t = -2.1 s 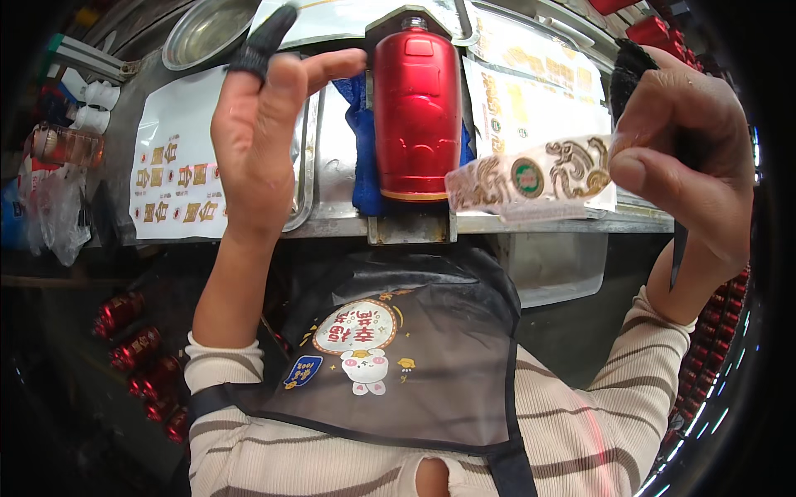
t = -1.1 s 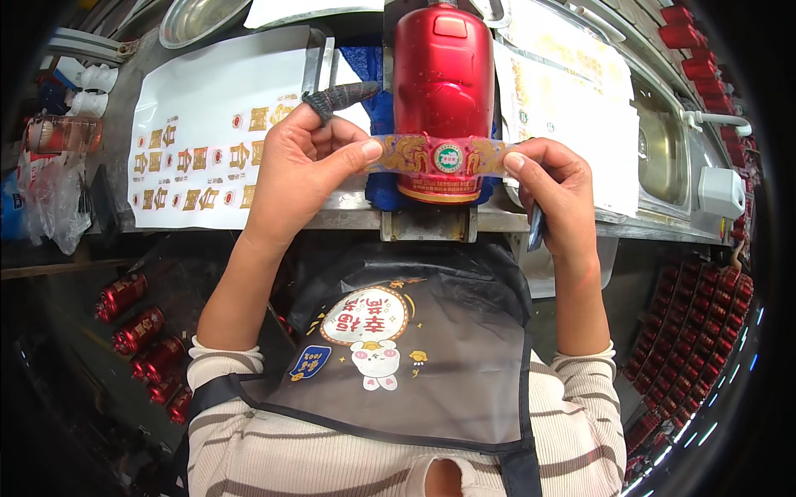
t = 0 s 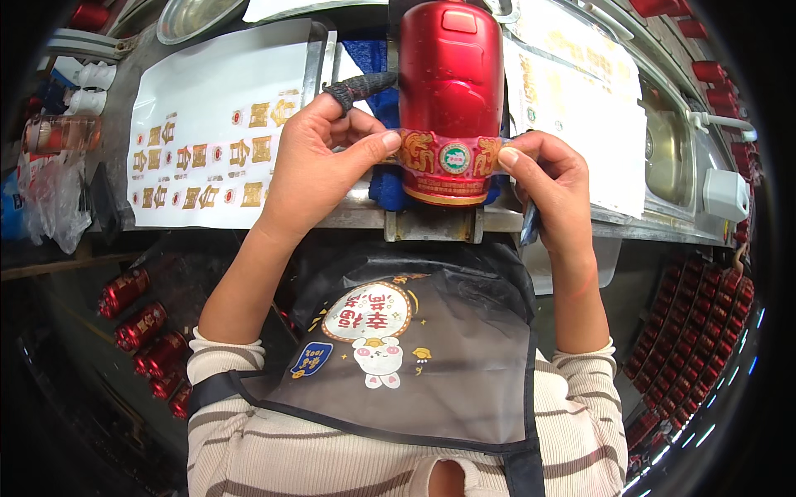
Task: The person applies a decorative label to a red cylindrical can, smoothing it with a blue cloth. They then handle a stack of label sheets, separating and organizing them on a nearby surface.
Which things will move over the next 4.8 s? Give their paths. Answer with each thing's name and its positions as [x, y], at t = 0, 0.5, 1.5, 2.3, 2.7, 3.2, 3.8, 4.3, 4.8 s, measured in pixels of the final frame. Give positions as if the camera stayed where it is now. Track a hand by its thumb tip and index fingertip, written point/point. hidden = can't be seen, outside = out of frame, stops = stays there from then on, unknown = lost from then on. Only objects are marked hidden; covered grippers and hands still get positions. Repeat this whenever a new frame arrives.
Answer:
dark blue scraper card: [529, 222] [512, 225] [515, 229] [517, 241] [509, 252] [520, 244] [508, 255] [509, 253] [560, 173]
left hand: [393, 138]/[381, 126] [433, 145]/[401, 73] [448, 152]/[414, 82] [426, 154]/[402, 80] [426, 180]/[398, 100] [423, 178]/[394, 88] [427, 181]/[398, 90] [427, 181]/[398, 90] [441, 174]/[409, 96]
right hand: [503, 156]/[502, 155] [494, 142]/[500, 115] [495, 144]/[504, 112] [498, 163]/[502, 119] [476, 186]/[499, 119] [510, 171]/[505, 117] [480, 184]/[501, 119] [491, 177]/[502, 118] [581, 153]/[562, 131]

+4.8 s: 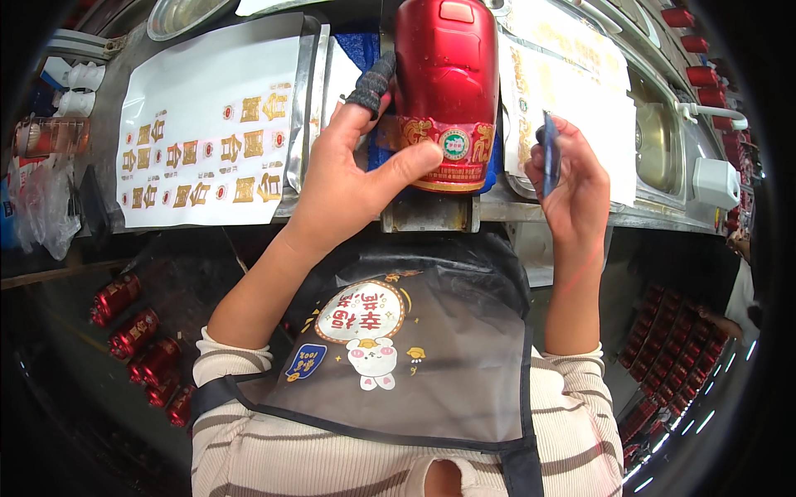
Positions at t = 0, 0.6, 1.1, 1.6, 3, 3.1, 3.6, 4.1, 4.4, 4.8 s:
gold dragon label strip with green emblem: [453, 145] [447, 142] [455, 145] [455, 136] [474, 140] [472, 139] [470, 140] [470, 141] [471, 137] [460, 142]
dark blue scraper card: [549, 155] [503, 171] [525, 159] [495, 155] [532, 172] [527, 164] [512, 169] [388, 221] [504, 167] [495, 181]
left hand: [435, 157]/[402, 85] [446, 141]/[414, 91] [459, 196]/[433, 151] [431, 227]/[398, 204] [447, 143]/[397, 55] [444, 138]/[398, 55] [450, 135]/[423, 64] [370, 127]/[357, 66] [401, 182]/[397, 74] [451, 182]/[441, 86]
right hand: [568, 136]/[549, 116] [502, 166]/[528, 139] [522, 155]/[549, 136] [492, 173]/[491, 152] [529, 174]/[545, 145] [524, 159]/[549, 135] [495, 168]/[519, 149] [416, 232]/[390, 227] [495, 189]/[511, 163] [491, 194]/[508, 167]

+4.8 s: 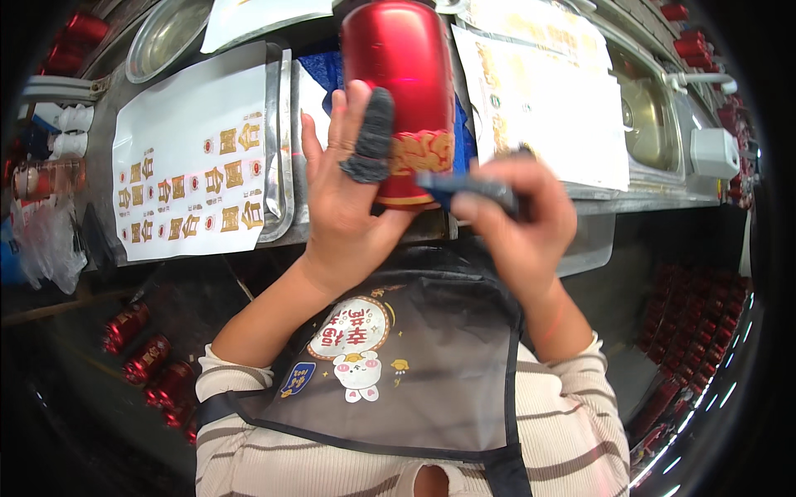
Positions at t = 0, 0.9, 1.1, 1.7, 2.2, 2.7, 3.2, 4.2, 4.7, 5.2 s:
red cylindrical bottle: [403, 97] [401, 101] [398, 100] [403, 101] [399, 93] [412, 103] [404, 99] [385, 72] [386, 103] [386, 103]
gold dragon label strip with green emblem: [423, 153] [410, 156] [412, 157] [413, 156] [411, 158] [410, 161] [430, 165] [422, 170] [386, 169] [386, 169]
gold Chinese character label: [235, 139] [235, 139] [235, 139] [235, 139] [235, 139] [235, 139] [235, 139] [235, 139] [236, 125] [228, 113]
dark blue scraper card: [460, 190] [488, 177] [475, 216] [464, 218] [406, 168] [497, 166] [503, 162] [464, 213] [515, 178] [501, 187]
left hand: [422, 193]/[393, 100] [420, 205]/[349, 104] [401, 148]/[360, 94] [416, 160]/[358, 93] [411, 191]/[345, 98] [414, 195]/[354, 92] [418, 203]/[413, 143] [433, 202]/[426, 134] [216, 103]/[188, 91] [217, 78]/[214, 63]
right hand: [457, 204]/[471, 174] [496, 148]/[489, 137] [451, 138]/[457, 137] [440, 151]/[458, 128] [392, 168]/[405, 140] [496, 148]/[513, 142] [496, 145]/[516, 134] [448, 239]/[444, 230] [512, 178]/[532, 155] [499, 184]/[518, 158]

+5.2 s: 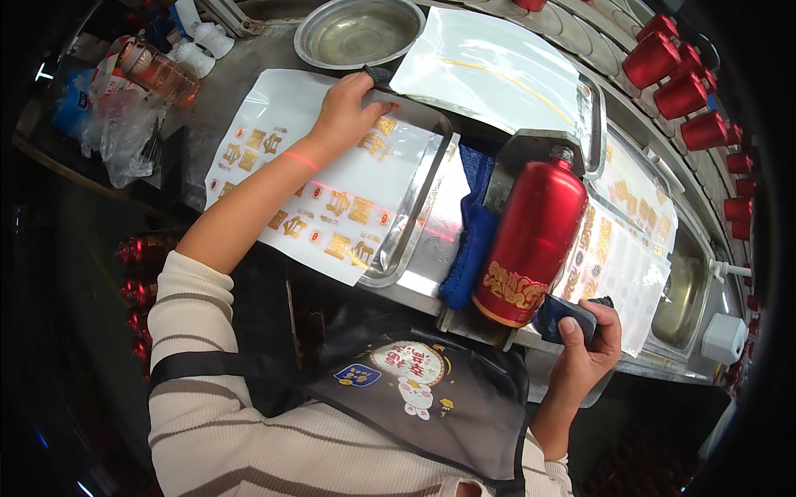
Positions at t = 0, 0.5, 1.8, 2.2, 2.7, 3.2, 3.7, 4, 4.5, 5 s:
red cylindrical bottle: [532, 241] [532, 241] [536, 242] [539, 239] [541, 240] [540, 240] [541, 241] [542, 239] stops
gold dragon label strip with green emblem: [514, 288] [514, 288] [516, 290] [527, 294] [532, 295] [531, 295] [531, 295] [533, 294] [536, 294] [541, 294]
gold Chinese character label: [376, 137] [374, 111] [536, 223] [546, 226] [550, 226] [549, 225] [550, 225] [549, 227] stops
dark blue scraper card: [563, 321] [568, 321] hidden [555, 312] [564, 295] [574, 276] [573, 280] [570, 292] [566, 267] [567, 266]
left hand: [383, 101]/[386, 86] [373, 85]/[372, 81] [550, 172]/[553, 154] [521, 216]/[530, 192] [532, 263]/[520, 190] [533, 259]/[519, 199] [529, 264]/[518, 192] [537, 226]/[512, 159] [563, 185]/[541, 165] [561, 181]/[545, 161]
right hand: [564, 319]/[583, 306] [581, 318]/[588, 300] [543, 253]/[574, 220] [565, 257]/[576, 221] [548, 255]/[575, 196] [544, 251]/[568, 192] [539, 256]/[569, 194] [579, 230]/[592, 188] [567, 197]/[577, 181] [567, 190]/[575, 183]

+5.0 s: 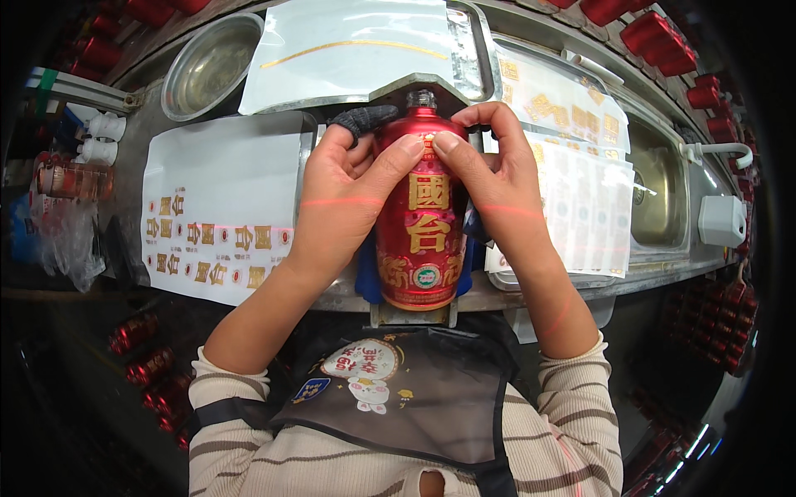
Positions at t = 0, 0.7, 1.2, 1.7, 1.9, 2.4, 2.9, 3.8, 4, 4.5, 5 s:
dark blue scraper card: [474, 224] [488, 216] [482, 217] [477, 259] [475, 286] [473, 295] [512, 204] [422, 224] [464, 245] [509, 255] [509, 240]
left hand: [416, 136]/[400, 121] [428, 126]/[403, 120] [438, 142]/[404, 131] [423, 190]/[390, 128] [413, 234]/[382, 176] [418, 234]/[389, 179] [427, 236]/[391, 174] [384, 215]/[367, 161] [412, 241]/[411, 177] [438, 265]/[419, 238] [396, 269]/[385, 241]
right hand: [437, 141]/[455, 126] [453, 137]/[458, 123] [440, 130]/[452, 118] [450, 189]/[470, 125] [451, 221]/[478, 150] [448, 223]/[477, 150] [518, 193]/[518, 160] [442, 262]/[425, 249] [466, 279]/[448, 267] [508, 247]/[524, 229] [507, 229]/[525, 213]

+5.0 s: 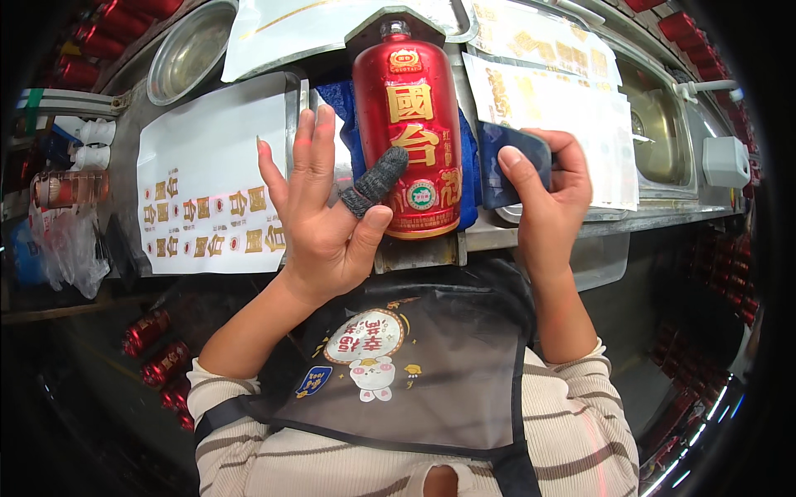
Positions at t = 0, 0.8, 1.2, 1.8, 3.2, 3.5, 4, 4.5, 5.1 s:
red cylindrical bottle: [409, 134] [409, 134] [409, 134] [409, 134] [409, 134] [409, 134] [409, 134] [384, 118] [204, 451]
gold dragon label strip with green emblem: [422, 195] [422, 195] [422, 195] [422, 195] [422, 195] [422, 195] [422, 195] [391, 175] [214, 451]
gold Chinese character label: [410, 111] [410, 111] [410, 111] [410, 111] [410, 111] [410, 111] [410, 111] [382, 93] hidden
dark blue scraper card: [510, 165] [489, 150] [484, 148] [412, 168] hidden hidden hidden hidden hidden
left hand: [391, 206]/[378, 183] [379, 136]/[361, 132] [396, 67]/[398, 42] [372, 243]/[377, 210] [390, 185]/[368, 158] [348, 119]/[336, 87] [262, 48]/[288, 47] [367, 30]/[365, 18] [197, 427]/[200, 430]
right hand: [505, 151]/[523, 135] [478, 145]/[496, 122] [471, 146]/[489, 123] [445, 194]/[417, 188] [452, 188]/[450, 162] [394, 174]/[401, 123] [453, 189]/[470, 142] [403, 191]/[433, 105] [280, 286]/[198, 262]

